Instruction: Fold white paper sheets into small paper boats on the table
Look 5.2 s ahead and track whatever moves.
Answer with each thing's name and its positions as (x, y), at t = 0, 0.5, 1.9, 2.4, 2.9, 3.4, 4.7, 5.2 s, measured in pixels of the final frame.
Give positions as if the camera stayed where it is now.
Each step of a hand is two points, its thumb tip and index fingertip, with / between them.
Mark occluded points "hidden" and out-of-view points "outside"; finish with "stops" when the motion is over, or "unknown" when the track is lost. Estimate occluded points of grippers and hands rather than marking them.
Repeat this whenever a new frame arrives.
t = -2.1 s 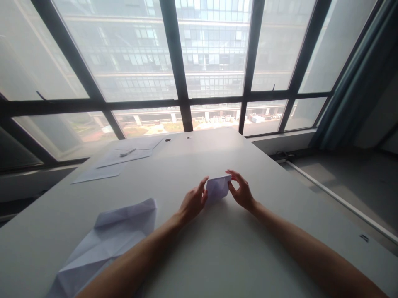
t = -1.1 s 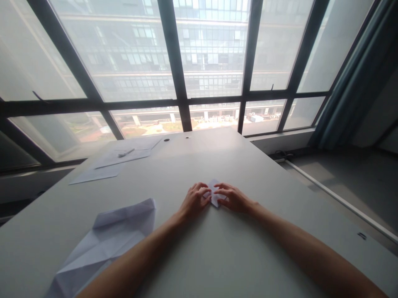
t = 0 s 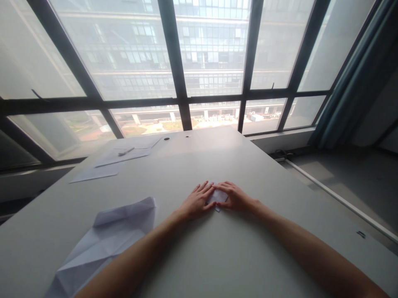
left hand: (216, 204)/(218, 186) (216, 204)/(218, 187) (215, 204)/(218, 187) (216, 205)/(216, 188) (216, 204)/(216, 189) (216, 204)/(216, 190) (217, 212)/(217, 186) (208, 200)/(215, 194)
right hand: (218, 204)/(212, 188) (216, 207)/(210, 187) (218, 201)/(211, 189) (219, 204)/(211, 189) (219, 203)/(212, 189) (218, 203)/(211, 189) (221, 192)/(216, 182) (218, 201)/(214, 193)

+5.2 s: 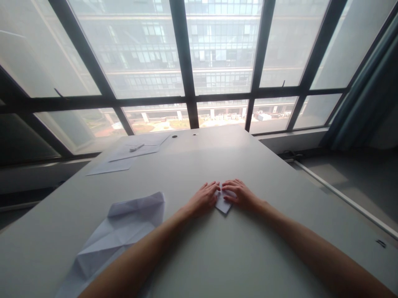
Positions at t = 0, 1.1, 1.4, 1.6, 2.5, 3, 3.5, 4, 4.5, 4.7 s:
small folded white paper (boat): (223, 199) (224, 194) stops
left hand: (215, 198)/(222, 192) (217, 201)/(225, 192) (221, 202)/(224, 196) (219, 201)/(225, 196) (222, 203)/(222, 197) (222, 204)/(222, 197) (222, 203)/(222, 197) (220, 197)/(222, 197) (214, 189)/(218, 186) (213, 190)/(218, 188)
right hand: (225, 199)/(221, 191) (227, 192)/(225, 189) (227, 194)/(224, 188) (229, 190)/(224, 189) (234, 187)/(229, 188) (231, 189)/(229, 188) (231, 189)/(228, 188) (231, 188)/(228, 188) (230, 186)/(228, 186) (233, 187)/(226, 180)

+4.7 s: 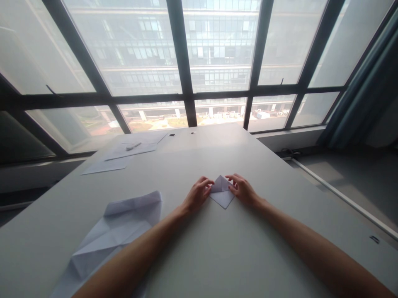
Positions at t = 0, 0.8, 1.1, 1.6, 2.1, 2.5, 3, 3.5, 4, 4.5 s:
left hand: (211, 188)/(215, 187) (209, 190)/(216, 191) (208, 189)/(215, 189) (210, 187)/(215, 184) (220, 202)/(218, 181) (219, 202)/(221, 188) (219, 204)/(224, 195) (214, 193)/(218, 191) stops
right hand: (230, 186)/(224, 179) (226, 194)/(219, 190) (224, 193)/(220, 192) (226, 191)/(219, 191) (223, 197)/(218, 191) (222, 196)/(220, 192) (223, 191)/(218, 185) (229, 184)/(228, 184) (229, 186)/(232, 184) (228, 186)/(233, 184)

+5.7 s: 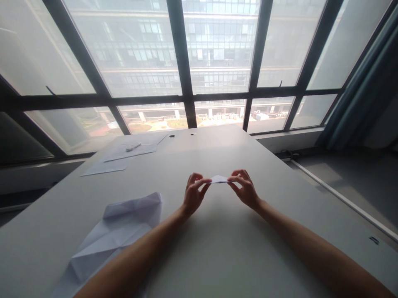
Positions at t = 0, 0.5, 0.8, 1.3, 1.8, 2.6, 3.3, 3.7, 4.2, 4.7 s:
small folded white paper (boat): (218, 180) (219, 189) (219, 189) (219, 187) (222, 185) (218, 193) (219, 193) (221, 199) (221, 204) (218, 193)
left hand: (210, 183)/(212, 182) (216, 195)/(216, 193) (217, 196)/(214, 193) (215, 190)/(215, 193) (215, 189)/(216, 189) (213, 186)/(215, 191) (217, 189)/(215, 189) (221, 193)/(221, 194) (222, 195)/(216, 200) (220, 189)/(217, 187)
right hand: (229, 182)/(227, 182) (228, 194)/(224, 193) (225, 195)/(223, 193) (225, 192)/(222, 188) (228, 188)/(224, 178) (222, 201)/(220, 196) (224, 188)/(223, 185) (223, 191)/(224, 192) (223, 194)/(225, 197) (222, 196)/(220, 188)

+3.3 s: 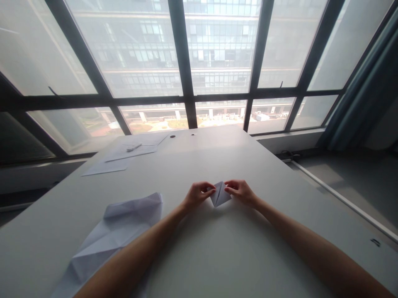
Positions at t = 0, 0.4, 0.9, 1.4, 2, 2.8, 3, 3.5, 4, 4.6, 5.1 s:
small folded white paper (boat): (220, 194) (222, 199) (221, 205) (219, 194) (219, 190) (220, 193) (220, 194) (220, 198) (220, 202) (219, 194) (217, 178)
left hand: (217, 190)/(216, 190) (222, 194)/(221, 194) (223, 196)/(217, 201) (220, 190)/(217, 188) (221, 196)/(220, 190) (222, 200)/(220, 192) (222, 200)/(220, 193) (219, 189)/(220, 190) (220, 193)/(221, 188) (216, 185)/(216, 182) (200, 174)/(197, 175)
right hand: (224, 188)/(223, 186) (224, 192)/(224, 193) (223, 195)/(225, 197) (223, 196)/(221, 188) (222, 196)/(220, 187) (224, 196)/(221, 195) (224, 197)/(221, 196) (223, 193)/(222, 194) (222, 193)/(222, 191) (224, 187)/(222, 183) (235, 175)/(237, 175)

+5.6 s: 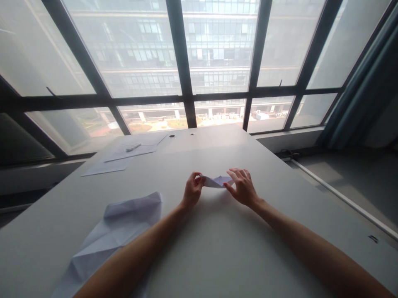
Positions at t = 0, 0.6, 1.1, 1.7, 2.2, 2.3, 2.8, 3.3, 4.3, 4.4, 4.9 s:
small folded white paper (boat): (217, 182) (216, 183) (218, 188) (217, 185) (220, 194) (221, 195) (223, 188) (215, 191) (219, 192) stops
left hand: (207, 178)/(202, 177) (214, 184)/(207, 173) (219, 191)/(211, 173) (219, 189)/(213, 180) (216, 185)/(213, 177) (216, 185)/(211, 174) (219, 188)/(215, 185) (214, 187)/(212, 181) (217, 190)/(213, 175) (216, 190)/(213, 177) (214, 191)/(215, 182)
right hand: (225, 184)/(226, 173) (222, 186)/(223, 191) (220, 190)/(225, 195) (219, 189)/(220, 194) (220, 191)/(224, 198) (220, 190)/(225, 198) (223, 183)/(222, 190) (220, 185)/(217, 183) (223, 190)/(224, 191) (224, 190)/(225, 191) (226, 191)/(225, 185)

